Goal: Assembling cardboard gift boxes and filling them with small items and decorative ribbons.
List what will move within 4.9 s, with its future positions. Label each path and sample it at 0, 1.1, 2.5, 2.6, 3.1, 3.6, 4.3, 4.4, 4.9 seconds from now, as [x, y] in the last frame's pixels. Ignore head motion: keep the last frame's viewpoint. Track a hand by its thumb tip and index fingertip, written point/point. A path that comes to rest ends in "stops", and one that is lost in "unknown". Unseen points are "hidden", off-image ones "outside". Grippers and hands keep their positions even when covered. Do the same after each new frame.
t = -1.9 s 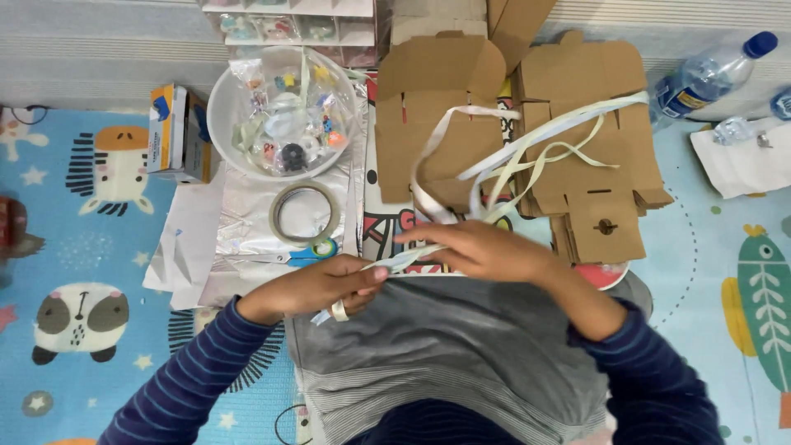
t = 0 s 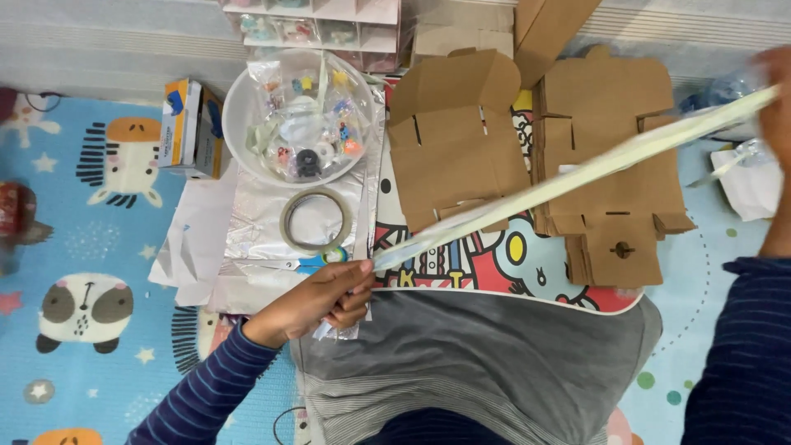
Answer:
bunch of pastel ribbons: [569, 183] [531, 174] [531, 177] [529, 172] [525, 171] [526, 167] [504, 171] [504, 176] [515, 179]
pale yellow ribbon: [323, 84] [320, 95] [476, 253] [511, 239] [616, 198] [379, 141] [360, 204] [353, 313] [430, 246]
left hand: [365, 261]/[351, 290] [358, 249]/[342, 277] [352, 207]/[388, 192] [342, 203]/[372, 183] [358, 212]/[387, 205] [363, 226]/[375, 242] [356, 228]/[370, 243] [354, 224]/[381, 247] [414, 302]/[415, 323]
right hand: [741, 116]/[726, 89] [338, 65]/[336, 71] [572, 290]/[588, 293] [619, 284]/[639, 285] outside/[787, 248] [408, 140]/[401, 129] [357, 214]/[336, 208] [369, 272]/[354, 267] [452, 238]/[423, 225]

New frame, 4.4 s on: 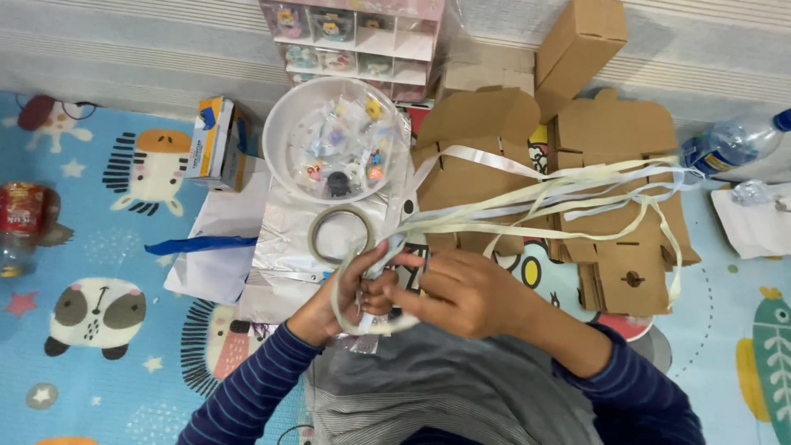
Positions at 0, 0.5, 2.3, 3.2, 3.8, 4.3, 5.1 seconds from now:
bunch of pastel ribbons: [531, 201] [544, 204] [603, 230] [528, 201] [567, 195] [533, 210] [521, 211]
pale yellow ribbon: [389, 326] [461, 263] hidden hidden hidden hidden hidden
light blue ribbon: [335, 138] [335, 138] [335, 138] [335, 138] [335, 138] [335, 138] [317, 126]
left hand: [383, 241]/[408, 264] [442, 319]/[441, 341] [387, 252]/[371, 284] [404, 246]/[385, 278] [392, 263]/[363, 283] [372, 255]/[363, 268] [379, 255]/[383, 272]
right hand: [406, 287]/[390, 282] [481, 259]/[452, 245] outside [603, 173]/[594, 161] [726, 141]/[712, 117] [661, 205]/[656, 148] [309, 128]/[309, 135]

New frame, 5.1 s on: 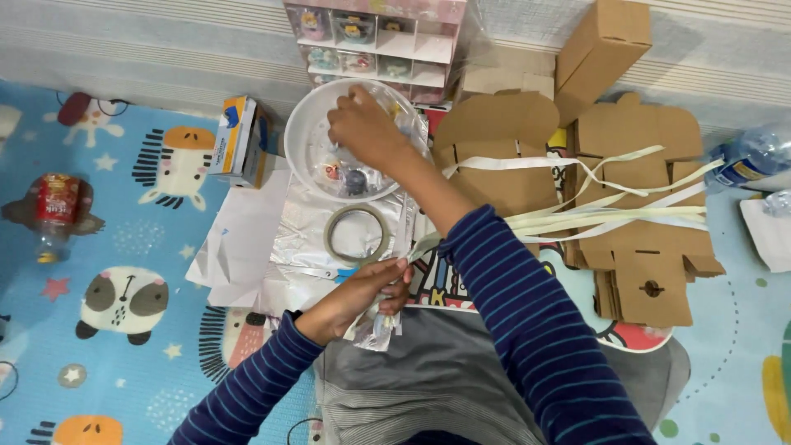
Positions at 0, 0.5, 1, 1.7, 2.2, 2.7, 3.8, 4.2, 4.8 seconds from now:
bunch of pastel ribbons: [550, 221] [514, 232] [549, 233] [603, 234] [570, 235] [578, 237] [568, 240] [565, 250] [528, 226]
light blue ribbon: [344, 130] [392, 54] [433, 157] [480, 274] [573, 261] [681, 272] [625, 262] [633, 261] hidden
clear bag with blue and yellow toy: hidden [418, 129] [436, 147] [462, 173] stops
left hand: [403, 260]/[407, 278] [402, 257]/[405, 277] [417, 257]/[431, 274] [466, 287]/[447, 313] [439, 263]/[406, 299] [445, 275]/[409, 301] [455, 361]/[457, 351] [456, 337]/[431, 350] [400, 232]/[409, 238]
right hand: [336, 132]/[336, 139] [421, 23]/[406, 12] unknown

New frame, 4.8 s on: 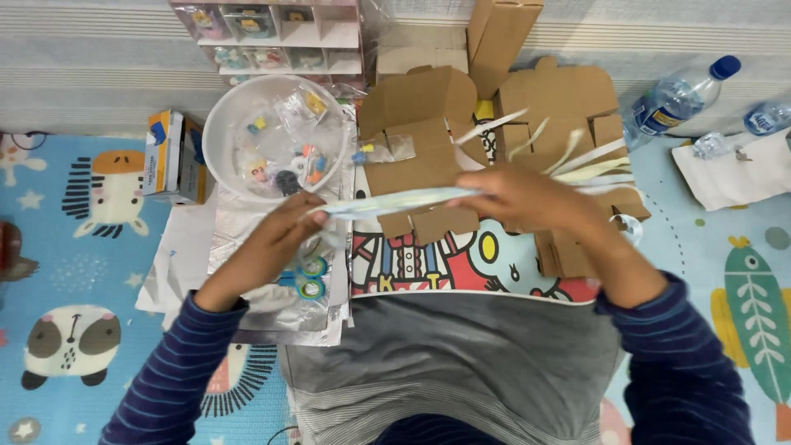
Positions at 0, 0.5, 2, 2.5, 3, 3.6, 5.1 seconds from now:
bunch of pastel ribbons: [445, 195] [480, 166] [429, 172] [556, 98] [558, 32] outside outside
left hand: [321, 219]/[335, 224] [248, 194]/[238, 234] [325, 171]/[326, 152] [379, 117]/[366, 141] [428, 59]/[399, 63] outside outside
right hand: [462, 208]/[465, 209] [668, 146]/[666, 128] [434, 192]/[418, 190] [716, 124]/[699, 171] [683, 15]/[717, 20] outside [558, 20]/outside

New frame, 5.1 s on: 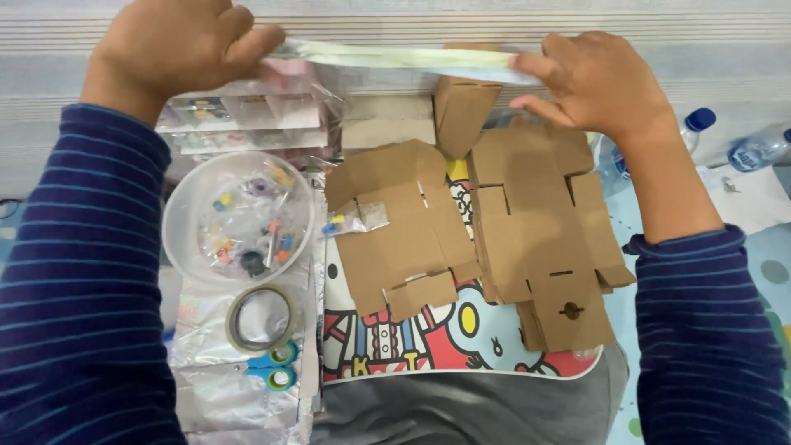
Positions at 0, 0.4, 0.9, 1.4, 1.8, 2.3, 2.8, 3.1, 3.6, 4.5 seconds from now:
bunch of pastel ribbons: [408, 58] [359, 23] [340, 27] [341, 51] [464, 171] stops
clear bag with blue and yellow toy: [353, 220] [353, 220] [353, 220] [353, 220] [353, 220] [353, 220] [353, 220] [353, 220] [353, 220] [403, 234]
flat unfolded cardboard box: [398, 229] [398, 229] [398, 229] [398, 229] [398, 229] [398, 229] [398, 229] [389, 242] [389, 251] [380, 243]
left hand: [261, 49]/[250, 35] [237, 33]/[232, 14] [221, 33]/[217, 24] [193, 55]/[174, 5] [158, 58]/[142, 15] [194, 323]/[192, 288] [243, 438]/[225, 404] [284, 423]/[280, 395] [307, 266]/[315, 266] [384, 244]/[388, 240]
right hand: [514, 93]/[524, 54] [501, 27]/[509, 22] [471, 37]/[478, 26] [473, 64]/[479, 17] [534, 100]/[556, 51] [542, 183]/[556, 138] [417, 332]/[411, 290] [410, 327]/[410, 293] [399, 336]/[406, 305] [410, 331]/[408, 305]

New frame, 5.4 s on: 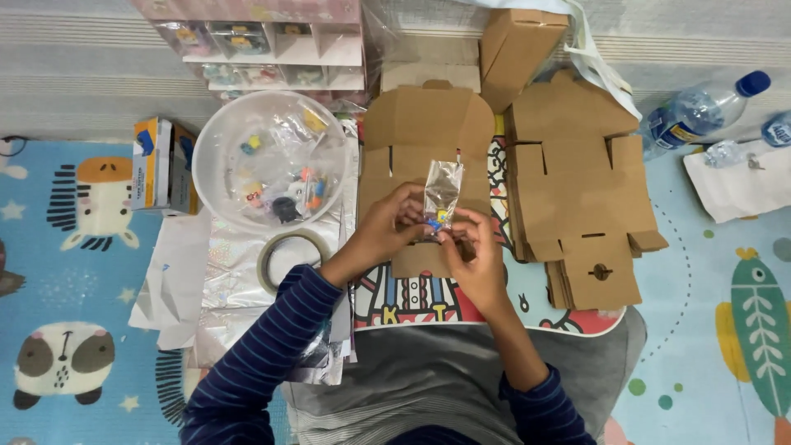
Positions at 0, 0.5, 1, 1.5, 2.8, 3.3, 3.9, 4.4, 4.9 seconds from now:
clear bag with blue and yellow toy: [440, 200] [442, 200] [442, 198] [429, 205] [450, 211] [433, 214] [411, 205] stops
left hand: [430, 233]/[426, 191] [432, 242]/[430, 194] [436, 234]/[423, 182] [422, 214]/[416, 178] [435, 225]/[440, 199] [418, 228]/[401, 193] [397, 239]/[400, 231] [372, 245]/[378, 231] [238, 204]/[241, 189]
right hand: [441, 237]/[456, 210] [440, 241]/[439, 236] [450, 235]/[450, 223] [455, 236]/[446, 233] [454, 225]/[465, 202] [435, 224]/[439, 177] [413, 218]/[406, 192] [414, 229]/[405, 198] [437, 209]/[424, 199]

